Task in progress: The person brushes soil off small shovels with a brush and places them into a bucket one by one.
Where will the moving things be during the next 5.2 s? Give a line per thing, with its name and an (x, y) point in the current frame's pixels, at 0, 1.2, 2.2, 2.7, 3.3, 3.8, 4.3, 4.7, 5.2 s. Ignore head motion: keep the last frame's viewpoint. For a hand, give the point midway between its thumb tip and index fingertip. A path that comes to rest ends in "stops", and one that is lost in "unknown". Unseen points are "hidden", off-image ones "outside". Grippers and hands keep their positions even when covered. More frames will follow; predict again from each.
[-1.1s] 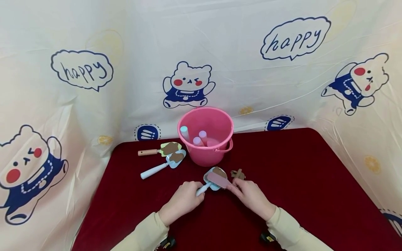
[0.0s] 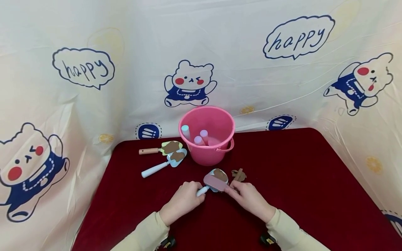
pink cleaning brush: (224, 187) (224, 185) (223, 185) (223, 184) (225, 184) (227, 182) (228, 181) (226, 184) (229, 181)

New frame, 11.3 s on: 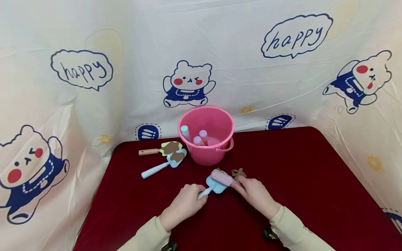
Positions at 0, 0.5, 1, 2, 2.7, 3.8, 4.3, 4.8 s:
pink cleaning brush: (230, 181) (225, 186) (228, 184) (226, 186) (231, 180) (230, 180) (224, 187) (229, 181)

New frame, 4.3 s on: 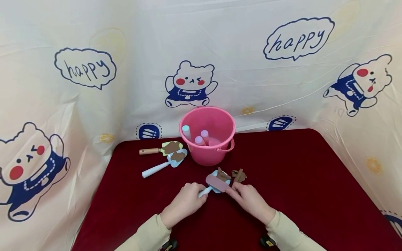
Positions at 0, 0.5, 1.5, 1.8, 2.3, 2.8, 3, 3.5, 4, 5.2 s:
pink cleaning brush: (225, 188) (230, 181) (228, 180) (224, 185) (237, 176) (228, 187) (234, 180) (230, 188) (233, 184) (234, 184)
right hand: (226, 193) (230, 189) (228, 189) (225, 192) (235, 184) (229, 193) (233, 189) (230, 194) (233, 191) (235, 190)

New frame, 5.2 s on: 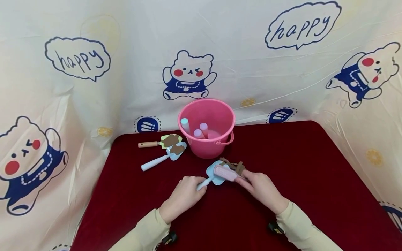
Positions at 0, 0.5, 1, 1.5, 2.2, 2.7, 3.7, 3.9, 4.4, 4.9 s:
pink cleaning brush: (234, 177) (240, 170) (238, 172) (238, 173) (238, 173) (232, 180) (241, 170) (235, 176) (245, 168) (238, 174)
right hand: (234, 182) (238, 178) (236, 179) (237, 180) (238, 180) (233, 185) (239, 178) (235, 182) (243, 176) (237, 182)

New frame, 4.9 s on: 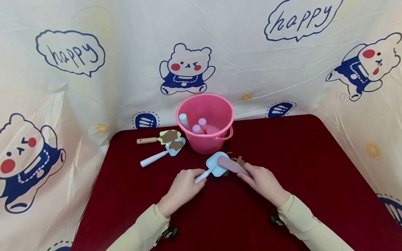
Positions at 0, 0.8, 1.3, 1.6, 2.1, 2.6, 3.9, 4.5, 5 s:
light blue toy shovel: (212, 169) (217, 165) (217, 165) (218, 165) (219, 163) (219, 163) (218, 166) (216, 165) (197, 131)
pink cleaning brush: (237, 169) (232, 177) (240, 167) (234, 175) (234, 174) (238, 167) (240, 165) (242, 162) (243, 164)
left hand: (200, 177) (205, 173) (205, 173) (207, 173) (207, 173) (207, 173) (207, 176) (205, 176) (182, 143)
right hand: (236, 177) (227, 184) (233, 177) (229, 182) (230, 181) (234, 176) (234, 173) (239, 171) (240, 174)

